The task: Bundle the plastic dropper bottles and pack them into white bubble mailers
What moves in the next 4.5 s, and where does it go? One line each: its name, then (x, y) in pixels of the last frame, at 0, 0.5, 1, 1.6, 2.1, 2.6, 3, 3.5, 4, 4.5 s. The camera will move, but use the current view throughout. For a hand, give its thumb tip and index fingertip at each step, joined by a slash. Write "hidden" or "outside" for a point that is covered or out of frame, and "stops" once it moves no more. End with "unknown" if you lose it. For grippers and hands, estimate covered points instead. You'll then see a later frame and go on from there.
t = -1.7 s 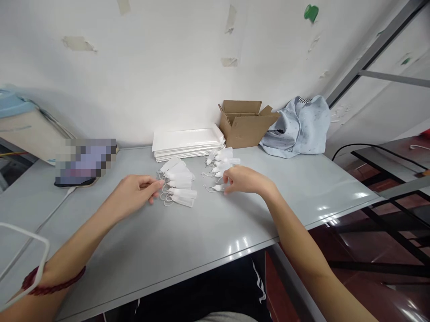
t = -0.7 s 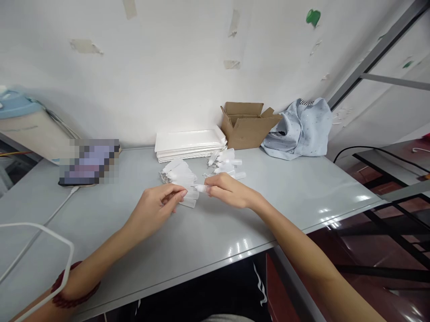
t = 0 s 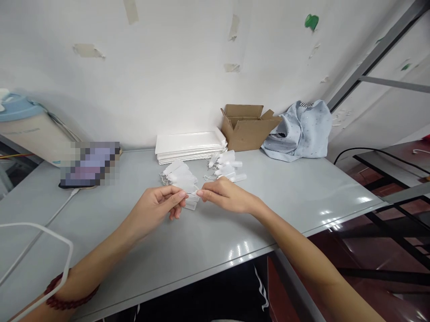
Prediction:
small translucent dropper bottle: (203, 193) (203, 193) (202, 194) (199, 198) (198, 199) (200, 195) (197, 201) (185, 188) (188, 192) (188, 192)
small translucent dropper bottle: (238, 177) (238, 177) (238, 177) (238, 177) (238, 177) (238, 177) (238, 177) (238, 177) (235, 183) (217, 186)
left hand: (188, 192)/(184, 206) (187, 191)/(184, 205) (186, 193)/(183, 207) (190, 197)/(186, 210) (190, 197)/(187, 211) (186, 196)/(184, 205) (188, 200)/(186, 209) (172, 184)/(169, 195) (163, 181)/(163, 186) (182, 192)/(183, 192)
right hand: (196, 193)/(210, 205) (197, 193)/(209, 205) (196, 194)/(209, 207) (193, 198)/(212, 206) (191, 198)/(209, 207) (194, 194)/(208, 206) (190, 201)/(208, 209) (233, 174)/(235, 173) (239, 189)/(237, 184) (220, 189)/(218, 190)

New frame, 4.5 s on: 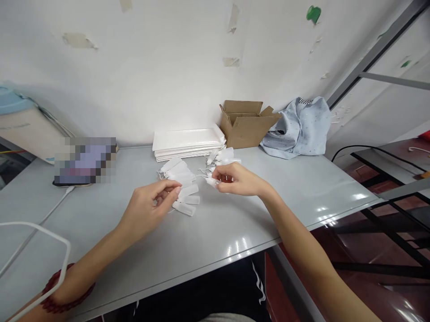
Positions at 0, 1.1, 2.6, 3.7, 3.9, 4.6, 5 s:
small translucent dropper bottle: (216, 182) (207, 190) (202, 197) (202, 192) (200, 194) (200, 195) (183, 177)
left hand: (181, 190)/(181, 189) (188, 196)/(188, 203) (189, 202)/(189, 208) (189, 194)/(184, 207) (188, 196)/(184, 209) (188, 195)/(183, 210) (168, 177)/(167, 186)
right hand: (218, 186)/(217, 187) (209, 189)/(209, 195) (204, 200)/(204, 202) (202, 197)/(200, 196) (201, 200)/(198, 199) (201, 201)/(198, 199) (206, 179)/(206, 174)

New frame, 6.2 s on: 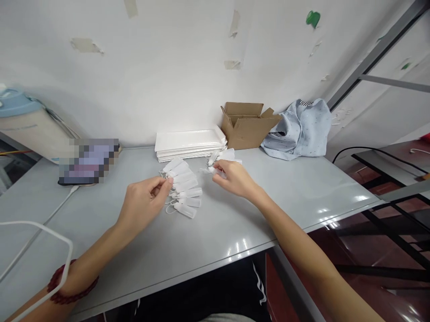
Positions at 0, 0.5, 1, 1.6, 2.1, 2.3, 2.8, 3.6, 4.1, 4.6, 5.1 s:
small translucent dropper bottle: (220, 173) (211, 177) (207, 182) (206, 187) (205, 188) (205, 189) (203, 193) (202, 198) (201, 194) stops
left hand: (172, 181)/(167, 197) (182, 183)/(181, 194) (184, 187)/(185, 193) (186, 191)/(188, 196) (187, 192)/(190, 197) (187, 193)/(190, 197) (189, 197)/(190, 205) (193, 202)/(192, 213) (190, 194)/(185, 209) (192, 200)/(189, 213) (191, 197)/(186, 209)
right hand: (216, 175)/(215, 175) (211, 176)/(207, 182) (207, 181)/(203, 187) (198, 188)/(197, 192) (198, 189)/(197, 194) (199, 189)/(198, 194) (197, 196)/(196, 199) (194, 203)/(195, 205) (194, 195)/(196, 200) (191, 202)/(195, 205) (193, 197)/(194, 201)

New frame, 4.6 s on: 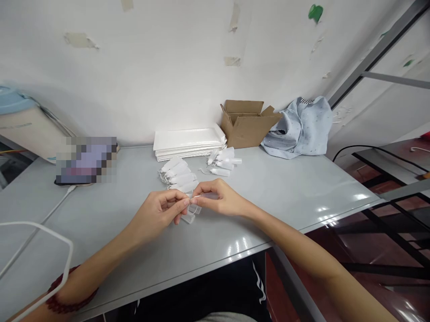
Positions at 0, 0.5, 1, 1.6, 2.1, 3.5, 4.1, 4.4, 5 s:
small translucent dropper bottle: (200, 198) (199, 195) (180, 170) (187, 173) stops
small translucent dropper bottle: (221, 172) (221, 172) (220, 172) (219, 172) (213, 167) (203, 189) (201, 190) (199, 192) (199, 195)
left hand: (191, 200)/(188, 213) (190, 197)/(186, 209) (168, 174)/(165, 184) (161, 172)/(165, 172) (177, 184)/(179, 183) (187, 190)/(186, 201) (188, 191)/(185, 202) (187, 191)/(184, 203) (188, 193)/(182, 210)
right hand: (190, 202)/(194, 205) (192, 197)/(193, 201) (210, 169)/(210, 167) (219, 176)/(216, 172) (214, 166)/(209, 168) (203, 183)/(199, 189) (197, 185)/(198, 192) (195, 186)/(195, 192) (194, 188)/(192, 192)

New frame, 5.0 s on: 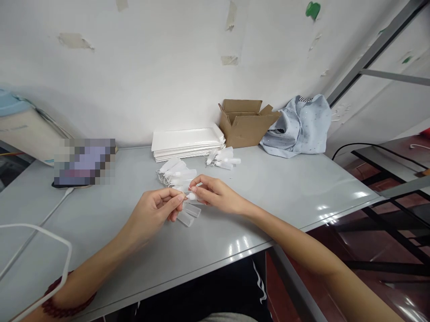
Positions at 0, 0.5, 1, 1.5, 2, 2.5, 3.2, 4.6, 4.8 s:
small translucent dropper bottle: (198, 196) (198, 194) (199, 197) (199, 200) (186, 181) (186, 182) (186, 182) hidden hidden
small translucent dropper bottle: (225, 165) (225, 165) (225, 165) (225, 165) (225, 165) (222, 164) (207, 166) (201, 177) (201, 177)
left hand: (186, 194)/(181, 211) (187, 194)/(184, 208) (189, 198)/(184, 212) (190, 201)/(184, 216) (175, 184)/(169, 198) (166, 180)/(164, 187) (180, 184)/(182, 192) (185, 190)/(181, 204) (185, 190)/(183, 201)
right hand: (193, 189)/(191, 193) (194, 187)/(193, 190) (193, 189)/(194, 193) (193, 191)/(194, 195) (222, 158)/(217, 154) (228, 158)/(221, 154) (209, 167)/(206, 162) (204, 179)/(202, 171) (204, 180)/(202, 172)

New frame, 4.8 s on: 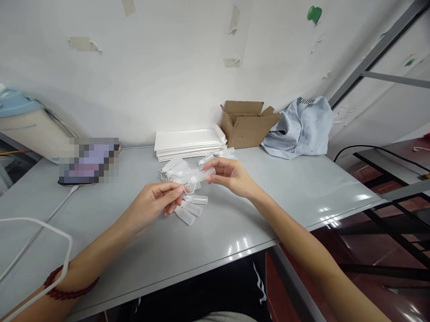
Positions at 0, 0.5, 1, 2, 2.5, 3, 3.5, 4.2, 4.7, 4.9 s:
right hand: (206, 179)/(204, 171) (207, 181)/(204, 173) (204, 184)/(204, 176) (207, 181)/(205, 174) (203, 184)/(202, 178) (203, 182)/(201, 176) (203, 184)/(200, 178) (202, 185)/(200, 179) (204, 183)/(203, 177) (205, 182)/(204, 175)

